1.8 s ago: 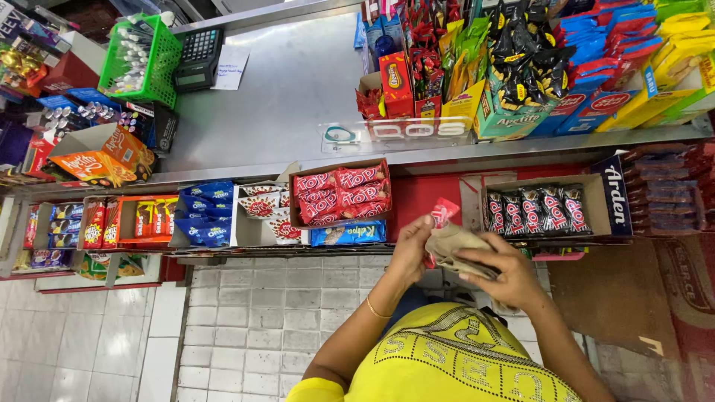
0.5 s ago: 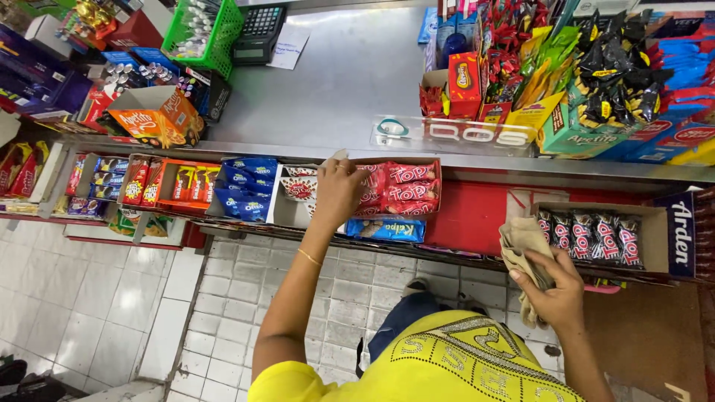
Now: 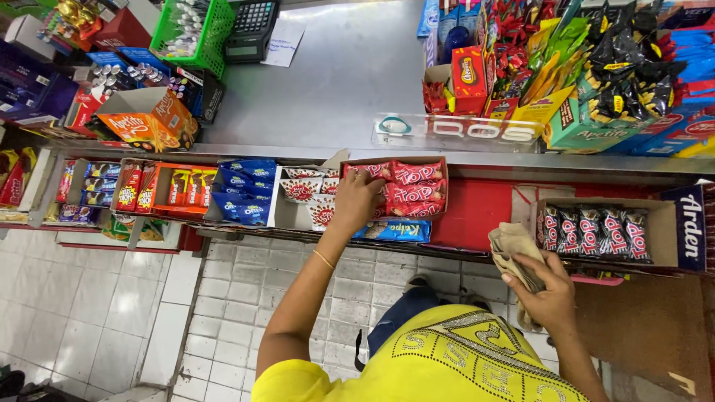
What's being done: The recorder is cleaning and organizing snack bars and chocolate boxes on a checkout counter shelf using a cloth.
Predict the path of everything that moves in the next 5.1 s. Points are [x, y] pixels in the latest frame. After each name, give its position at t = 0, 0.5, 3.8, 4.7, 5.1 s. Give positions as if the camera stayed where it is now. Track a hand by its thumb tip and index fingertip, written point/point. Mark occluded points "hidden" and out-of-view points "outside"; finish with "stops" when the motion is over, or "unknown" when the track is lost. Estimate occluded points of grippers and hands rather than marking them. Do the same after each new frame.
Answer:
beige cloth: [516, 257] [501, 238] hidden [559, 322] [614, 301]
red Top snack bar: [369, 172] [364, 175] [379, 176] [464, 197] [476, 216]
box of red Top bars: [394, 188] [394, 188] [406, 186] [489, 217] [498, 231]
left hand: [379, 197]/[381, 180] [353, 200]/[339, 184] [378, 213]/[370, 212] [438, 242]/[422, 227] [458, 260]/[433, 250]
right hand: [506, 279]/[516, 257] [497, 255]/[507, 232] unknown

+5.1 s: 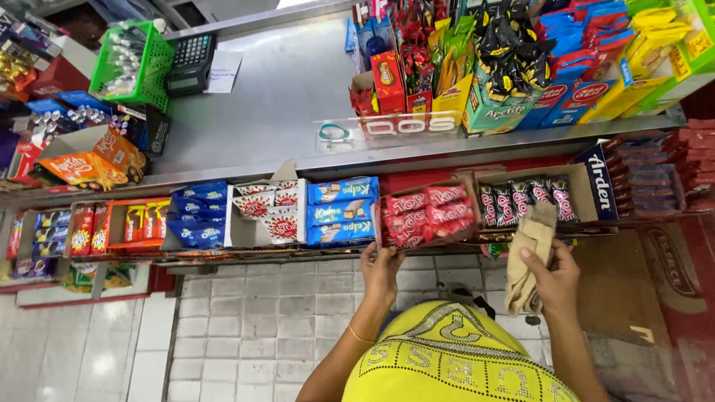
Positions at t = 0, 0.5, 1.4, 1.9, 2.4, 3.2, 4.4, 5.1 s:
beige cloth: [530, 259] [503, 242] [522, 231] [564, 233] [577, 250] [570, 269] [506, 259] [526, 258]
red Top snack bar: [407, 203] [402, 195] [399, 191] [399, 191] [399, 191] hidden hidden hidden
box of red Top bars: [428, 214] [429, 207] [428, 208] [453, 194] stops
black Top snack bar: [488, 205] [488, 205] [488, 205] [488, 205] [477, 184] [519, 180] [415, 196] [409, 186]
left hand: [395, 246]/[375, 242] [390, 230]/[376, 227] [403, 242]/[404, 235] [484, 234]/[483, 230] [494, 210]/[486, 187] [514, 200]/[497, 174] [416, 214]/[401, 180] [417, 204]/[406, 178]
right hand: [522, 252]/[539, 242] [489, 240]/[497, 221] [516, 248]/[522, 224] [551, 246]/[565, 227] [560, 268]/[574, 248] [555, 295]/[570, 273] [501, 283]/[505, 258] [518, 281]/[524, 257]

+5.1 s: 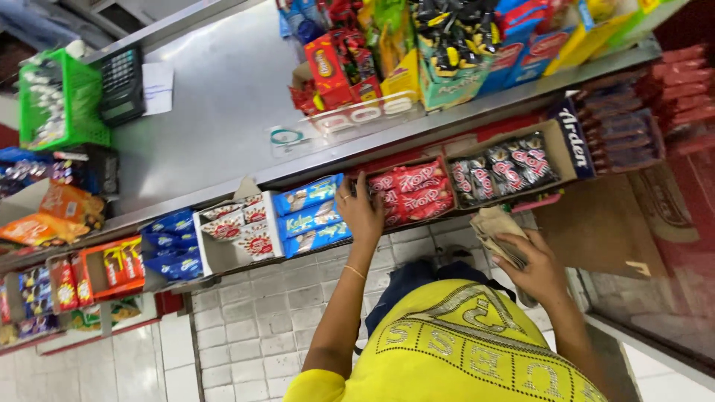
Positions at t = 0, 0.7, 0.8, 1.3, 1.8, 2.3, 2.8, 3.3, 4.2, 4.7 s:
beige cloth: [500, 237] [538, 236] [551, 238] [556, 240] [509, 228] [517, 223] [563, 231] [575, 247] [531, 232] [509, 226]
black Top snack bar: [532, 160] [532, 160] [532, 160] [509, 173] [388, 201] [376, 190] [368, 189] stops
black Top snack bar: [481, 178] [481, 178] [481, 178] [481, 178] [481, 178] [481, 178] [481, 178] [473, 177] [435, 179] [416, 180]
left hand: [382, 196]/[363, 172] [504, 197]/[525, 180] [508, 189]/[539, 172] [500, 188]/[517, 171] [402, 203]/[374, 181] [413, 191]/[397, 170] [466, 187]/[477, 187] [456, 180]/[458, 184] [437, 197]/[431, 167] [433, 201]/[453, 172]
right hand: [495, 261]/[497, 237] [523, 254]/[534, 231] [533, 258]/[546, 236] [545, 262]/[554, 238] [505, 252]/[507, 226] [509, 245]/[517, 222] [541, 245]/[561, 229] [551, 260]/[572, 248] [516, 250]/[529, 232] [497, 245]/[506, 226]

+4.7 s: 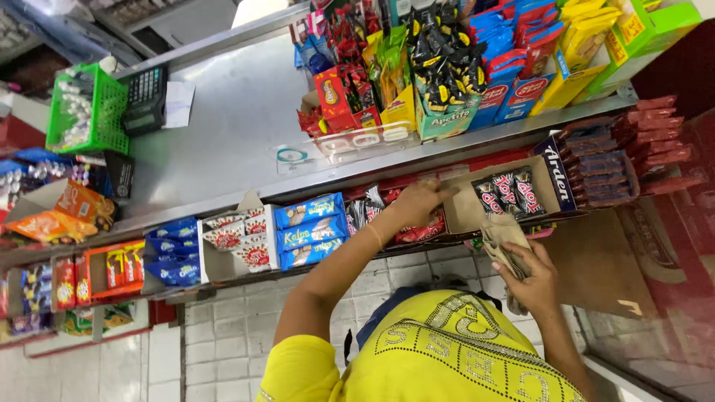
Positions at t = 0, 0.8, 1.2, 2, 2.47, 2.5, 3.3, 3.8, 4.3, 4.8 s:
beige cloth: [506, 246] [546, 266] [567, 297] [516, 255] [474, 237] [475, 235] [541, 262] [552, 294] [549, 262] [483, 212]
black Top cardboard display box: [499, 195] [499, 195] [499, 195] [499, 195] [499, 195] [499, 195] [505, 212] [509, 255] [519, 192] [500, 175]
bunch of black Top bars: [508, 193] [517, 179] [497, 197] [460, 164] [385, 227] [387, 226] [389, 219] [398, 212] [402, 212] [406, 215]
left hand: [433, 219]/[453, 191] [491, 207]/[515, 194] [474, 203]/[516, 188] [467, 184]/[457, 157] [391, 223]/[389, 220] [393, 221]/[391, 217] [394, 210]/[390, 205] [405, 206]/[401, 199] [409, 206]/[386, 204] [408, 212]/[394, 207]
right hand: [494, 265]/[503, 245] [525, 279]/[543, 264] [545, 309]/[565, 295] [509, 280]/[530, 240] [491, 255]/[480, 224] [491, 254]/[480, 223] [532, 286]/[550, 247] [562, 279]/[554, 267] [532, 266]/[556, 243] [482, 226]/[497, 204]

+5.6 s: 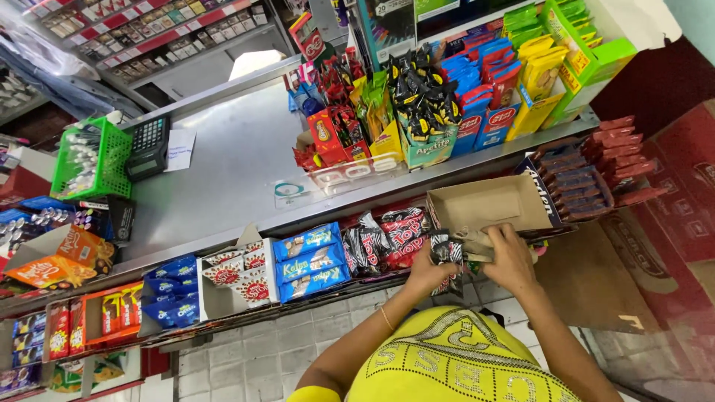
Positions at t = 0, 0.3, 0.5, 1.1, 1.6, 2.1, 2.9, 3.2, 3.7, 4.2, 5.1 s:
beige cloth: [478, 246] [471, 246] [472, 246] [536, 273] [573, 322] [565, 296] [535, 295] [547, 319] [498, 254] [488, 264] [554, 317]
bunch of black Top bars: [447, 259] [417, 257] [411, 255] [456, 223] [486, 200] [498, 201] [489, 204] [489, 196] [490, 227] [472, 232] [464, 205]
left hand: [463, 270]/[450, 245] [435, 262]/[419, 244] [421, 260]/[408, 248] [470, 223]/[457, 216] [480, 183]/[480, 180] [480, 181]/[479, 199] [490, 198]/[485, 209] [483, 192]/[467, 193] [474, 204]/[487, 226] [456, 209]/[475, 227] [448, 214]/[449, 216]
right hand: [486, 263]/[484, 233] [485, 265]/[479, 234] [489, 264]/[478, 236] [543, 273]/[554, 252] [585, 319]/[580, 309] [567, 289]/[582, 275] [526, 298]/[544, 258] [539, 317]/[563, 283] [485, 275]/[516, 234] [476, 265]/[497, 225] [543, 314]/[571, 284]

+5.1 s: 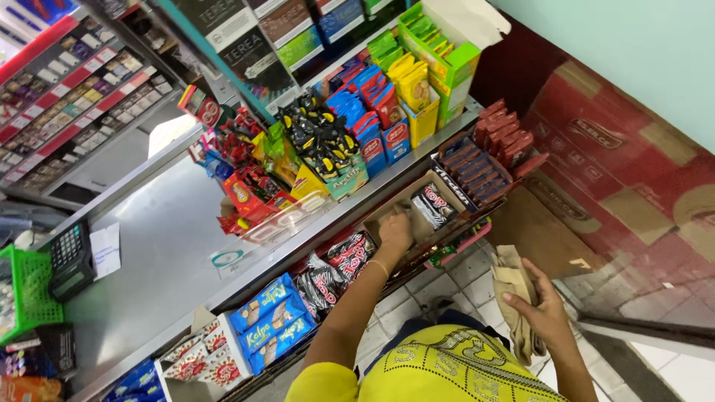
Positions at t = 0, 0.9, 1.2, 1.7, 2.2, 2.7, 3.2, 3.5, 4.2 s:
beige cloth: [516, 297] [476, 254] [449, 278] [530, 261] [535, 294] [534, 300] [512, 291] [485, 287] [420, 291]
bunch of black Top bars: [411, 214] [451, 220] [426, 226] [445, 235] [428, 205] [431, 212] stops
left hand: [402, 226]/[404, 226] [453, 224]/[460, 220] [413, 212]/[419, 214] [436, 230]/[436, 225] [423, 203]/[419, 196] [406, 231]/[406, 222] [387, 243]/[391, 231] [364, 273]/[360, 263] [409, 285]/[411, 279]
right hand: [506, 298]/[522, 261] [467, 260]/[487, 222] [449, 301]/[451, 258] [516, 263]/[548, 229] [520, 295]/[551, 258] [524, 303]/[543, 267] [503, 299]/[515, 259] [478, 296]/[484, 254] [420, 315]/[416, 267]

